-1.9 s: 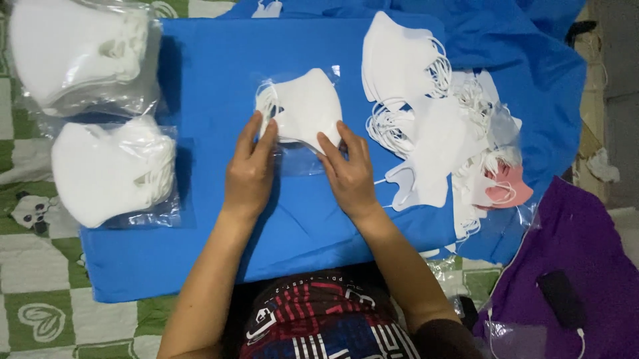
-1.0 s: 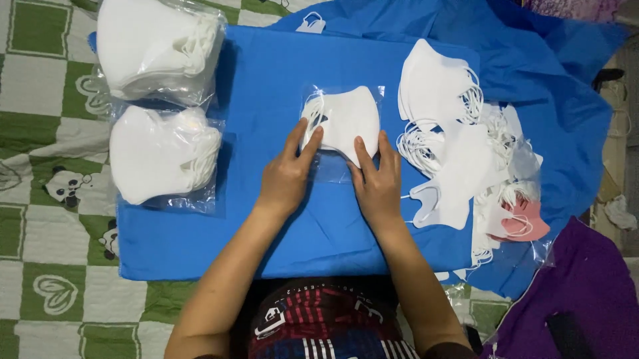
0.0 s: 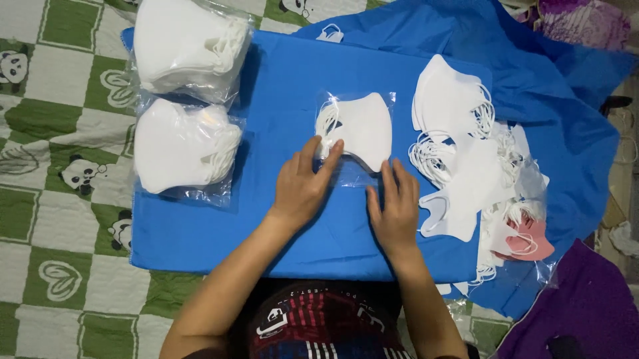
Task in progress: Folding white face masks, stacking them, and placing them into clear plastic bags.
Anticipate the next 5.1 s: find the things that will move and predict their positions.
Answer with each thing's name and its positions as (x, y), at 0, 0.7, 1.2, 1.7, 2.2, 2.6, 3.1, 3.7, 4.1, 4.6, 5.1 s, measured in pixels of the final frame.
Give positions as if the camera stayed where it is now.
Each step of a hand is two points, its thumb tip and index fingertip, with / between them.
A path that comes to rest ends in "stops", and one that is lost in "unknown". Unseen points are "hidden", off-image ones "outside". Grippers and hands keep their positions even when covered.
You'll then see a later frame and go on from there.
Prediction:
left hand: (317, 157)/(344, 140) (368, 146)/(382, 132) (376, 154)/(386, 124) (374, 154)/(382, 123) (375, 153)/(383, 123) (375, 154)/(383, 123) (375, 154)/(383, 123) (375, 155)/(381, 124) (374, 155)/(382, 123) (368, 165)/(377, 144) (345, 176)/(342, 180)
right hand: (371, 185)/(384, 161) (381, 191)/(383, 176) (387, 181)/(390, 176) (391, 182)/(396, 169) (391, 180)/(393, 182) (385, 193)/(388, 191) (377, 185)/(379, 177) (372, 190)/(374, 182) (368, 190)/(367, 187) (364, 190)/(366, 185) (362, 185)/(363, 183)

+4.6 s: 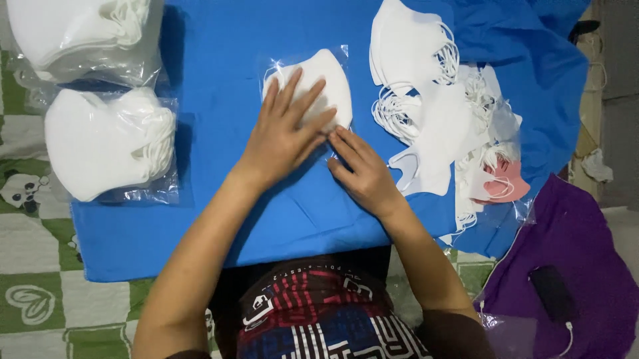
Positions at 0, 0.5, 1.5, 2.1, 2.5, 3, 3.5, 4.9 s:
left hand: (329, 135)/(334, 110) (304, 151)/(301, 156) (296, 163)/(291, 169) (284, 162)/(285, 163) (281, 169)/(281, 168) (280, 160)/(281, 156) (286, 163)/(285, 149) (263, 129)/(265, 139)
right hand: (329, 163)/(330, 157) (326, 157)/(326, 156) (329, 157)/(326, 155) (328, 155)/(325, 156) (330, 154)/(327, 155) (337, 157)/(325, 151) (347, 151)/(338, 136) (347, 130)/(346, 131)

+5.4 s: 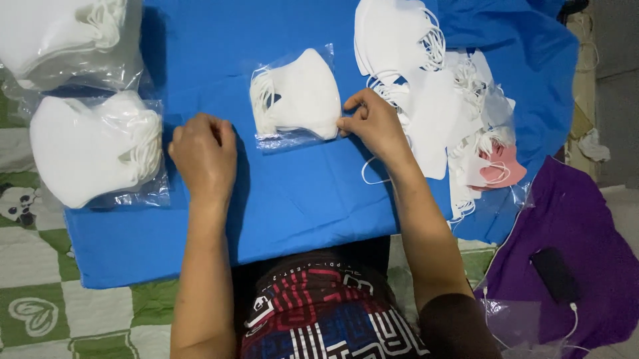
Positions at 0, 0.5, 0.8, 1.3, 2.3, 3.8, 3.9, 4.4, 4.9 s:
clear plastic bag of white masks: (297, 98) (295, 96) (293, 94) (289, 96) (291, 102) (68, 155) (71, 148) (69, 134) (69, 134)
left hand: (224, 125)/(221, 132) (284, 128)/(248, 81) (273, 127)/(243, 79) (314, 126)/(260, 64) (261, 139)/(257, 87) (8, 166)/outside (21, 157)/outside (113, 173)/outside (306, 136)/(315, 118)
right hand: (337, 124)/(344, 110) (337, 125)/(339, 113) (339, 123)/(337, 112) (324, 127)/(334, 113) (334, 128)/(341, 127) (334, 180)/(329, 174) (333, 180)/(328, 175) (331, 187)/(327, 183) (440, 136)/(442, 130)

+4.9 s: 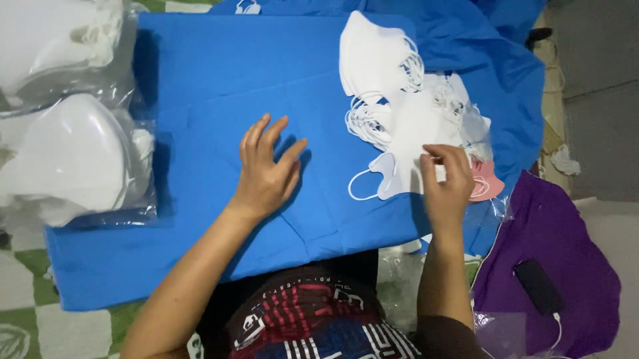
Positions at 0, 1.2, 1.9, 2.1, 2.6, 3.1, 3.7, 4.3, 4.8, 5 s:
white face mask: (417, 124) (418, 120) (391, 140) (335, 136) (284, 122) (289, 118) (289, 118) (289, 118) (289, 118) hidden
white face mask: (401, 173) (401, 173) (401, 173) (401, 173) (401, 173) (404, 174) (407, 174) (356, 193) (302, 135) (287, 124)
left hand: (297, 156)/(306, 138) (294, 149)/(297, 133) (334, 172)/(293, 81) (294, 150)/(289, 106) (231, 127)/(225, 111) (243, 120)/(224, 107) (245, 126)/(226, 100) (313, 189)/(309, 179) (236, 137)/(227, 132) (231, 135)/(216, 119)
right hand: (424, 153)/(425, 148) (431, 105)/(444, 102) (432, 118)/(435, 110) (368, 112)/(364, 100) (301, 100)/(299, 81) (404, 175)/(421, 151) (406, 178)/(413, 171) (382, 200)/(371, 201) (329, 137)/(325, 119) (315, 122)/(310, 101)

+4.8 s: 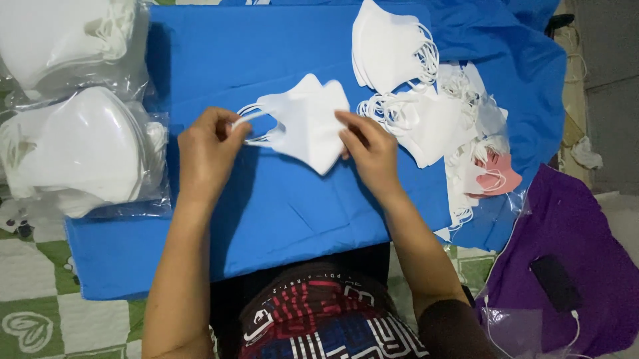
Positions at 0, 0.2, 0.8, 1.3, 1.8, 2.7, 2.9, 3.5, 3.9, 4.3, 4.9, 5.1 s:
white face mask: (313, 128) (299, 116) (305, 112) (305, 112) (305, 112) hidden hidden hidden hidden hidden hidden hidden
white face mask: (431, 127) (431, 127) (431, 127) (439, 129) (369, 163) (295, 113) (296, 113) (306, 109) stops
white face mask: hidden hidden hidden hidden (428, 126) (428, 126) (428, 126) (428, 126) (433, 129) (433, 132) (366, 157) (323, 131)
left hand: (247, 129)/(239, 124) (242, 127)/(227, 111) (253, 113)/(234, 94) (244, 109)/(239, 99) (324, 192)/(301, 103) (243, 121)/(237, 104) (243, 120)/(237, 105) (246, 103)/(239, 98) (240, 104)/(239, 100) (241, 106)/(239, 100) (328, 171)/(322, 138) (264, 138)/(262, 127)
right hand: (341, 130)/(337, 112) (327, 114)/(322, 94) (408, 127)/(404, 125) (450, 138)/(466, 132) (400, 165)/(414, 153) (319, 116)/(324, 88) (318, 118)/(321, 95) (432, 138)/(459, 127) (436, 137)/(455, 126) (441, 140)/(454, 134) (401, 147)/(399, 138) (357, 127)/(366, 103)

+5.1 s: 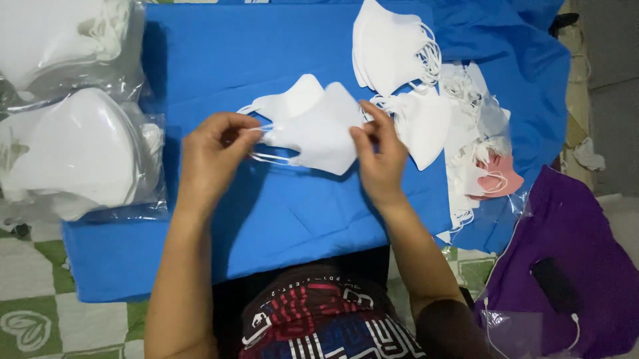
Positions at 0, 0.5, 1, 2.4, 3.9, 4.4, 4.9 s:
white face mask: (319, 131) (293, 117) (294, 118) (300, 116) hidden hidden hidden
white face mask: (423, 128) (423, 128) (423, 128) (431, 149) (299, 118) stops
left hand: (261, 137)/(258, 127) (238, 120)/(232, 111) (245, 121)/(242, 106) (282, 127)/(264, 93) (261, 118)/(240, 98) (247, 108)/(236, 97) (250, 110)/(237, 100)
right hand: (354, 126)/(364, 102) (324, 107)/(321, 87) (324, 109)/(317, 95) (472, 151)/(476, 152) (401, 114)/(405, 100) (425, 133)/(464, 118) (436, 131)/(467, 112)

